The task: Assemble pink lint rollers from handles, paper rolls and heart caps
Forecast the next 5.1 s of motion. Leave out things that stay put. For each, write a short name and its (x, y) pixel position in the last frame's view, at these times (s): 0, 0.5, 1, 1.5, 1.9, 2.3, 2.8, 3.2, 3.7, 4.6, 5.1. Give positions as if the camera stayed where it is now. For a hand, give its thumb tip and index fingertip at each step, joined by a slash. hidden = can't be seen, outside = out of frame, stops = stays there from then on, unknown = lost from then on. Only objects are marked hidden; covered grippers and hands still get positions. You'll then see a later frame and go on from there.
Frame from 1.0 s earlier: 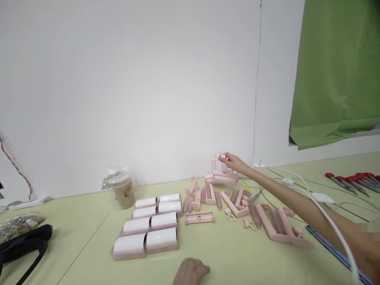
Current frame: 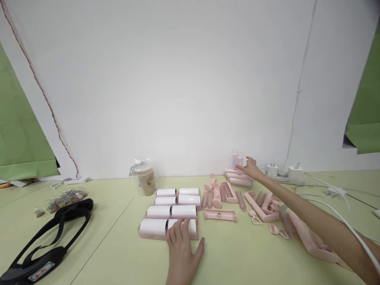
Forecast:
white paper roll: (182, 227) (214, 250) (242, 257) (261, 229) (260, 259) (260, 255) (256, 281) (258, 284) outside (231, 251) (236, 262)
translucent roller cover: (183, 236) (213, 260) (242, 257) (217, 231) (222, 238) (223, 231) stops
pink round end plug: hidden hidden hidden hidden (242, 259) (234, 255) (230, 240) hidden hidden hidden hidden
pink round end plug: hidden hidden hidden (256, 244) (258, 284) (252, 279) outside outside hidden hidden hidden
left hand: (195, 238)/(191, 221) (219, 279)/(200, 223) (235, 226)/(225, 232) (210, 238)/(203, 221) (229, 253)/(224, 233) (242, 256)/(232, 241) (225, 236)/(232, 233) (238, 255)/(228, 226) (249, 267)/(241, 236) (223, 240)/(237, 241) (226, 241)/(245, 254)
right hand: (236, 160)/(237, 156) (225, 275)/(211, 237) (243, 233)/(229, 252) (256, 216)/(241, 215) (248, 232)/(230, 238) (253, 233)/(233, 238) (241, 247)/(227, 270) (242, 249)/outside (242, 250)/outside outside/(236, 265) outside/(234, 278)

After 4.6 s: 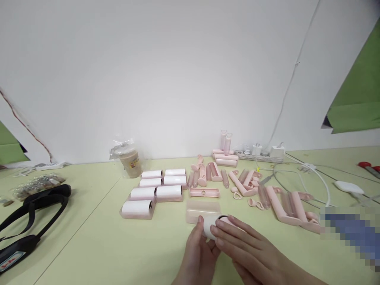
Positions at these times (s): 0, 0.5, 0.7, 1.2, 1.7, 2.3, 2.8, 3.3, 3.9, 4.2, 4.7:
white paper roll: (212, 228) (215, 238) (209, 248) (199, 234) (198, 233) (200, 237) (208, 243) (217, 244) (227, 272) (211, 237) (227, 235)
pink roller frame: (239, 184) (239, 184) (239, 184) (242, 186) (243, 186) (218, 239) (223, 245) (226, 257) (242, 279) (225, 233) (232, 222)
left hand: (204, 217)/(218, 218) (208, 218)/(224, 229) (203, 222)/(219, 242) (193, 208)/(201, 215) (194, 206)/(196, 207) (191, 210)/(204, 207) (197, 213)/(202, 209) (237, 265)/(216, 213) outside/(237, 265) (222, 254)/(214, 212) (203, 223)/(193, 196)
right hand: (237, 259)/(215, 244) (226, 265)/(213, 254) outside/(205, 281) (226, 175)/(228, 172) (229, 173)/(231, 169) (210, 210)/(205, 202) (216, 211)/(209, 204) (235, 239)/(229, 230) (258, 283)/(249, 281) (237, 258)/(225, 223) (242, 236)/(231, 218)

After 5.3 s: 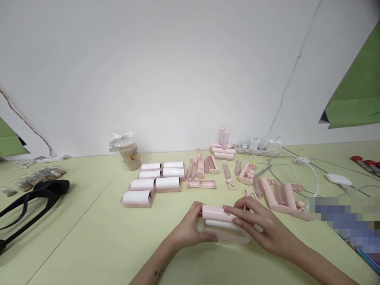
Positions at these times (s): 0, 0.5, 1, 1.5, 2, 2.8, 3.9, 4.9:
white paper roll: (225, 226) (225, 232) (224, 232) (224, 233) (225, 234) (227, 239) (207, 216) (205, 215)
translucent roller cover: (226, 235) (225, 237) (223, 238) (223, 239) (224, 240) (230, 244) (206, 220) (205, 220)
pink roller frame: (224, 214) (225, 221) (225, 220) (224, 221) (224, 221) (221, 230) (209, 207) (207, 207)
pink tube handle: (227, 171) (227, 171) (234, 161) (229, 211) (225, 214) hidden (204, 189) (204, 190)
pink heart cap: (231, 186) (231, 186) (231, 186) (231, 186) (231, 186) (231, 186) (228, 184) (209, 175)
left hand: (218, 243)/(210, 214) (216, 242)/(211, 211) (215, 243)/(211, 212) (216, 242)/(211, 212) (215, 240)/(210, 212) (219, 247)/(211, 228) (217, 192)/(207, 171) (212, 192)/(213, 189)
right hand: (237, 221)/(222, 210) (230, 179)/(224, 180) (230, 166)/(228, 166) (234, 214)/(242, 217) (217, 217)/(222, 221) (213, 220)/(220, 216) (236, 189)/(228, 189) (209, 175)/(204, 177)

